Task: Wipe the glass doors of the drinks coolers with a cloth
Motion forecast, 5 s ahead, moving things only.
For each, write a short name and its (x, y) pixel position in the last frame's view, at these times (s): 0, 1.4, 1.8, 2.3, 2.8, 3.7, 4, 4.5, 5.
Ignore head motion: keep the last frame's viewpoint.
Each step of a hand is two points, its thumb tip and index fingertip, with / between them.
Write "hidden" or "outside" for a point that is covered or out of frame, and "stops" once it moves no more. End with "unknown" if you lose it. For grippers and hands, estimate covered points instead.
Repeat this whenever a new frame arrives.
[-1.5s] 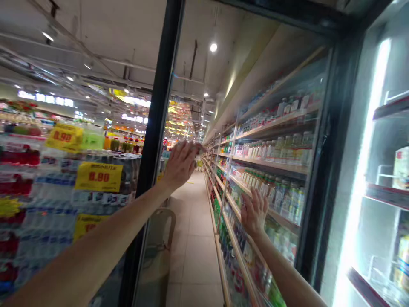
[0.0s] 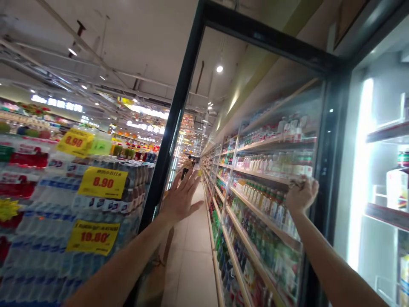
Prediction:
crumpled pale cleaning cloth: hidden (260, 224) (235, 226) (239, 242) (249, 247) (227, 251) (270, 245) (257, 223) (237, 223)
left hand: (203, 200)/(201, 177) (182, 227)/(189, 213) (180, 235)/(188, 222) (184, 238)/(189, 222) (186, 242)/(188, 224) (181, 260)/(186, 243) stops

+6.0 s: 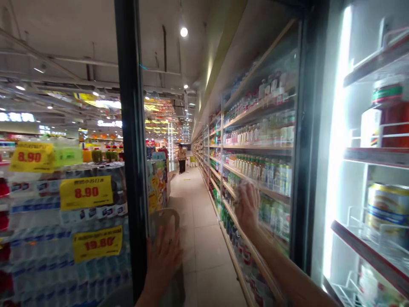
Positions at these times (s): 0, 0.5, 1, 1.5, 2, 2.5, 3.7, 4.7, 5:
crumpled pale cleaning cloth: (246, 191) (214, 193) (198, 197) (219, 170) (242, 156) (225, 177) (181, 257) (231, 224) (237, 236)
left hand: (177, 245)/(180, 232) (186, 216)/(183, 199) (183, 209)/(180, 191) (184, 202)/(182, 185) (187, 198)/(185, 183) (187, 198)/(186, 182) (163, 229)/(172, 214) (200, 238)/(205, 224) (208, 238)/(211, 223)
right hand: (244, 202)/(243, 189) (220, 201)/(212, 191) (208, 197)/(197, 189) (227, 176)/(221, 163) (244, 167)/(244, 152) (229, 189)/(223, 177) (186, 262)/(174, 261) (232, 237)/(223, 225) (237, 240)/(228, 228)

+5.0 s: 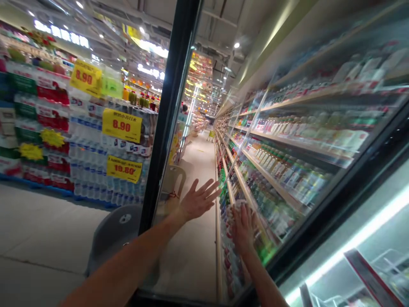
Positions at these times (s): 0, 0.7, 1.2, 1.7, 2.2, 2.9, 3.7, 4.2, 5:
crumpled pale cleaning cloth: (240, 212) (269, 193) (292, 164) (312, 138) (307, 112) (350, 89) (281, 72) (231, 77) (254, 102)
left hand: (213, 202)/(221, 191) (213, 200)/(221, 190) (216, 170)/(220, 152) (213, 145)/(218, 124) (214, 124)/(216, 93) (211, 123)/(212, 98) (210, 124)/(209, 101) (222, 112)/(235, 82) (243, 115)/(255, 103)
right hand: (237, 215)/(235, 202) (266, 201)/(268, 188) (287, 172)/(292, 158) (298, 152)/(305, 136) (296, 126)/(300, 108) (331, 98)/(353, 78) (276, 91)/(278, 67) (226, 108)/(235, 72) (277, 120)/(292, 102)

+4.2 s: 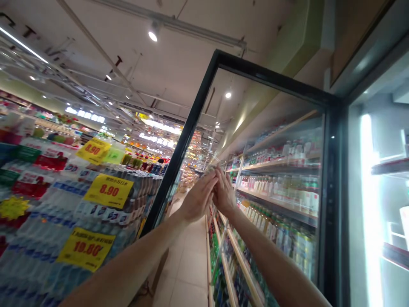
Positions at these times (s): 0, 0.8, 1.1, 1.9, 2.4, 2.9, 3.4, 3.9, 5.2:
crumpled pale cleaning cloth: (213, 171) (231, 183) (230, 189) (192, 181) (189, 191) (211, 197) (213, 199) (236, 210) (226, 217)
left hand: (209, 192)/(215, 177) (225, 191)/(231, 183) (222, 197)/(229, 187) (194, 203)/(201, 192) (191, 213)/(198, 201) (206, 218)/(213, 207) (209, 213)/(216, 203) (226, 216)/(235, 207) (215, 219)/(225, 210)
right hand: (212, 188)/(215, 170) (250, 193)/(256, 180) (250, 195)/(255, 180) (249, 206)/(252, 192) (249, 208)/(251, 194) (249, 208)/(251, 194) (264, 216)/(271, 204) stops

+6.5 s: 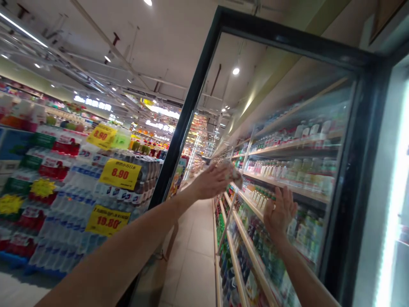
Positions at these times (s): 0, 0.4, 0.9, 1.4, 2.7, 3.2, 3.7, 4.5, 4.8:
crumpled pale cleaning cloth: (232, 175) (235, 180) (221, 148) (218, 148) (216, 183) (293, 179) (327, 200) (239, 212) (293, 227)
left hand: (223, 184)/(232, 177) (225, 188)/(234, 182) (224, 170)/(229, 160) (223, 169)/(228, 159) (217, 203)/(215, 175) (216, 197)/(216, 176) (217, 198)/(215, 176) (211, 212)/(217, 193) (208, 217)/(215, 201)
right hand: (269, 199)/(276, 186) (269, 198)/(276, 187) (270, 198)/(276, 187) (271, 200)/(275, 189) (213, 190)/(210, 176) (286, 184)/(293, 169) (309, 195)/(305, 177) (237, 223)/(232, 212) (282, 230)/(289, 215)

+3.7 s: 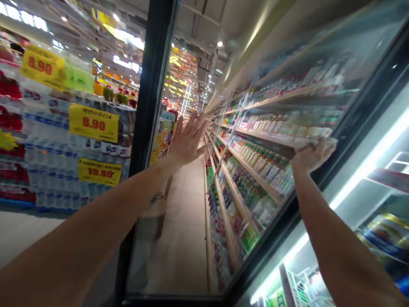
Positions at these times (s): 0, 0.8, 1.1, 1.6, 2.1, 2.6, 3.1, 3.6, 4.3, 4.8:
crumpled pale cleaning cloth: (321, 147) (230, 160) (279, 171) (270, 185) (263, 181) (284, 191) (286, 196) (275, 182) (250, 164) (259, 156)
left hand: (209, 145)/(207, 120) (202, 159)/(208, 140) (198, 163)/(206, 147) (198, 162)/(206, 146) (192, 176)/(201, 162) stops
right hand: (305, 142)/(306, 124) (227, 169)/(223, 160) (269, 174)/(278, 162) (259, 185)/(268, 174) (251, 185)/(260, 172) (272, 189)/(282, 181) (272, 193)/(282, 183) (262, 182)/(268, 171) (241, 172)/(242, 159) (250, 166)/(251, 152)

